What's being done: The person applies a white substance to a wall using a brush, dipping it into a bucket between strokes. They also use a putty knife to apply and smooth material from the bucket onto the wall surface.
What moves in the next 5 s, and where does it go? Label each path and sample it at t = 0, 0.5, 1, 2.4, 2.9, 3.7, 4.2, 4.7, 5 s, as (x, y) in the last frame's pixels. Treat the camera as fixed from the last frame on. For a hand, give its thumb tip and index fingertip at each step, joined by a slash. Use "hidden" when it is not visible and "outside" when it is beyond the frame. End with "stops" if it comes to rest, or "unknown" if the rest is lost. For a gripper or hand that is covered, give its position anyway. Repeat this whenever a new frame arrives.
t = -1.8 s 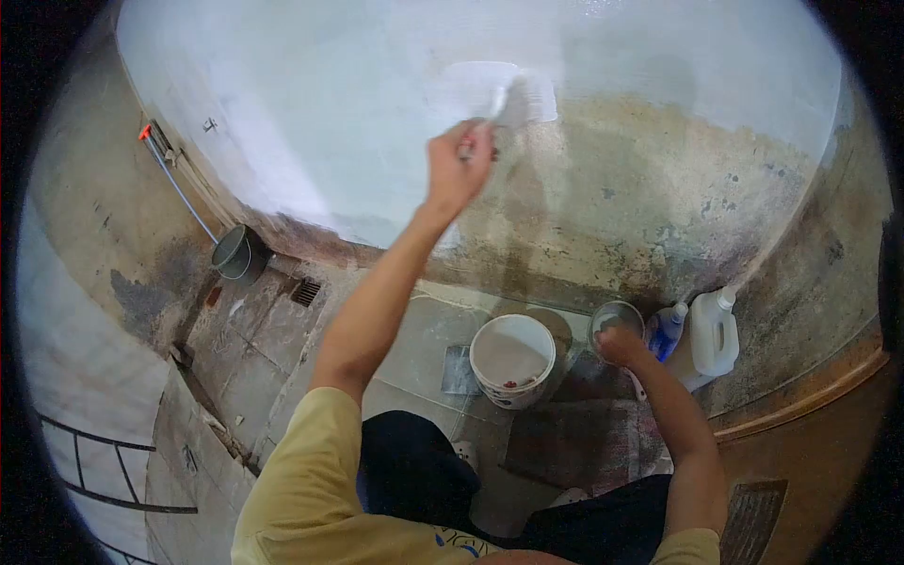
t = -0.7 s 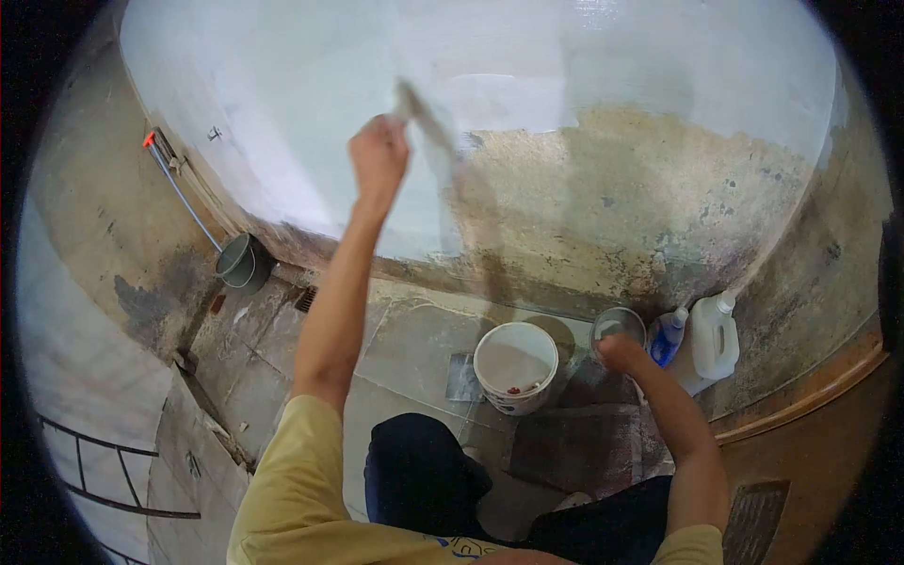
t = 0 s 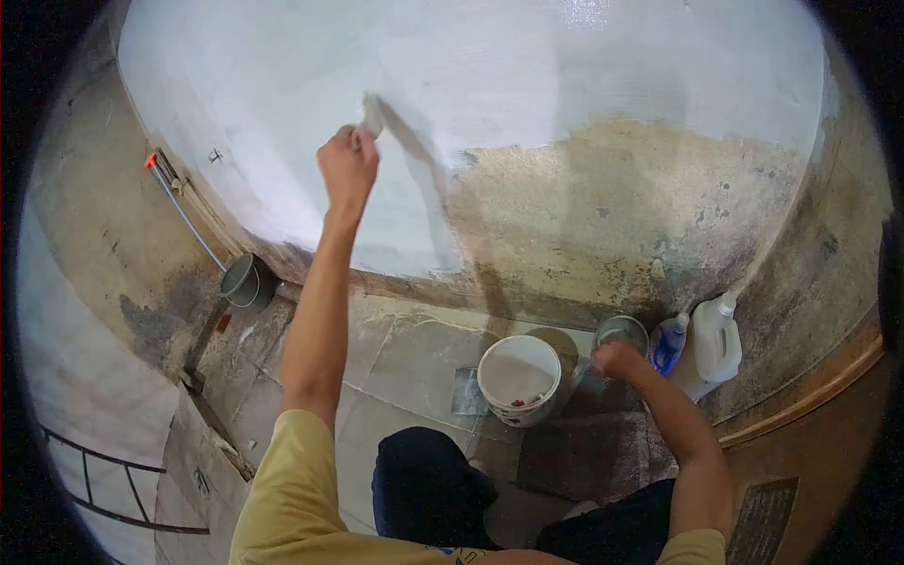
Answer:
paint brush: (366, 120) (507, 96) (541, 62) (347, 69) (504, 18) (652, 22) (546, 189) outside (610, 111)
left hand: (369, 123)/(373, 127) (489, 96)/(495, 100) (561, 88)/(552, 95) (336, 63)/(344, 73) (488, 18)/(493, 24) (649, 44)/(636, 52) (524, 203)/(523, 206) (503, 16)/(502, 3) (610, 164)/(612, 136)
right hand: (599, 362)/(601, 358) (588, 357)/(591, 353) (597, 362)/(599, 360) (584, 372)/(588, 371) (580, 374)/(586, 371) (577, 375)/(584, 373) (583, 367)/(587, 363) (590, 366)/(591, 365) (590, 366)/(593, 365)

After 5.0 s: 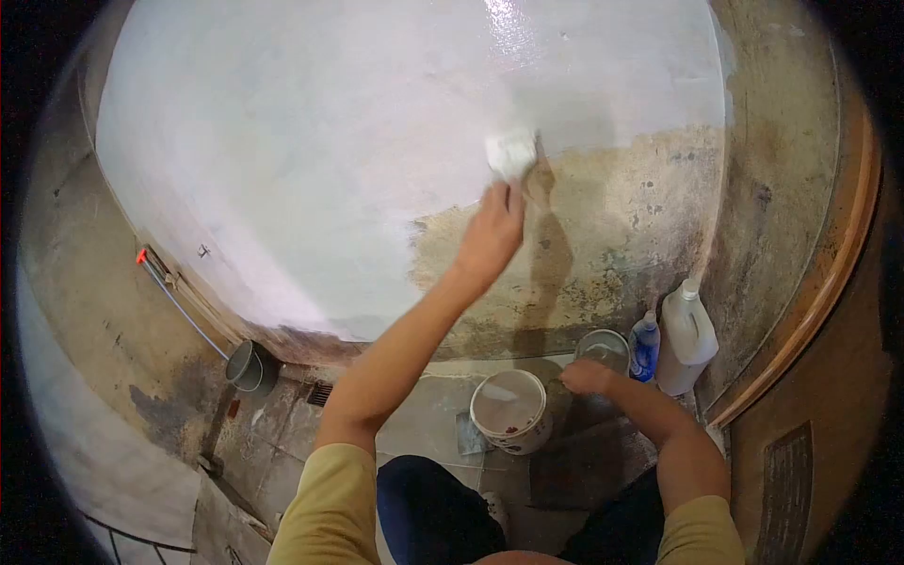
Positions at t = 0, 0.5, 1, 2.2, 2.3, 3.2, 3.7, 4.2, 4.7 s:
paint brush: (510, 161) (560, 197) (396, 126) (354, 184) (351, 184) (392, 212) (557, 148) (310, 165) (279, 192)
left hand: (520, 205)/(517, 182) (549, 209)/(544, 218) (366, 137)/(377, 141) (340, 188)/(350, 188) (346, 187)/(354, 187) (391, 220)/(392, 215) (549, 165)/(549, 164) (279, 173)/(287, 176) (270, 187)/(280, 195)

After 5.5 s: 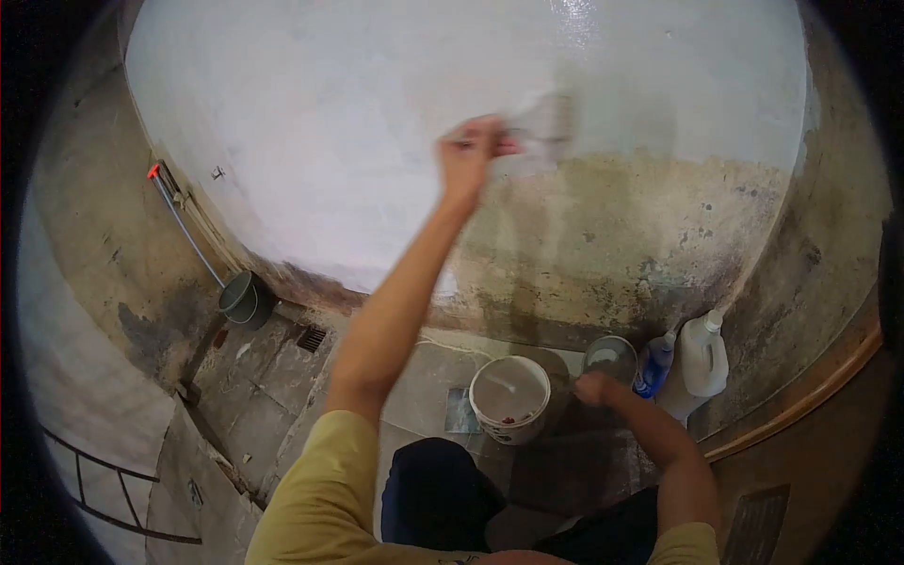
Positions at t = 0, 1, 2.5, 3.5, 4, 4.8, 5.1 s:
paint brush: (528, 124) (521, 393) (394, 120) (357, 134) (495, 102) (397, 143) (590, 110)
left hand: (492, 112)/(502, 121) (526, 386)/(517, 387) (359, 125)/(370, 132) (326, 134)/(336, 138) (519, 128)/(513, 121) (402, 153)/(402, 151) (588, 120)/(588, 119)
right hand: (578, 392)/(584, 390) (580, 405)/(584, 403) (588, 405)/(591, 404) (578, 410)/(582, 404) (573, 407)/(575, 402) (582, 412)/(586, 408) (578, 403)/(579, 399)

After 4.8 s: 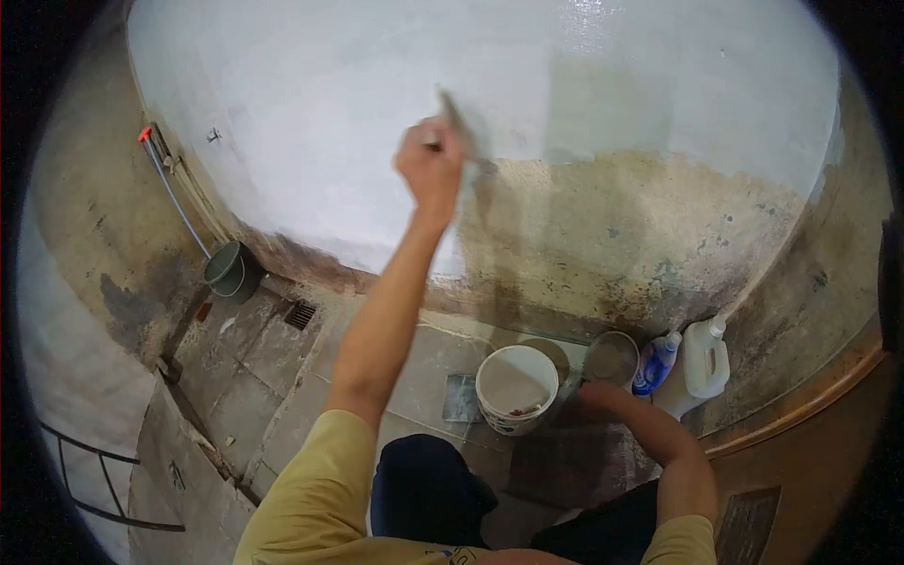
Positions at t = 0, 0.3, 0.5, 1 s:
paint brush: (439, 112) (662, 114) (596, 102) (371, 124)
left hand: (444, 123)/(444, 121) (659, 122)/(658, 122) (581, 87)/(587, 100) (362, 117)/(370, 128)

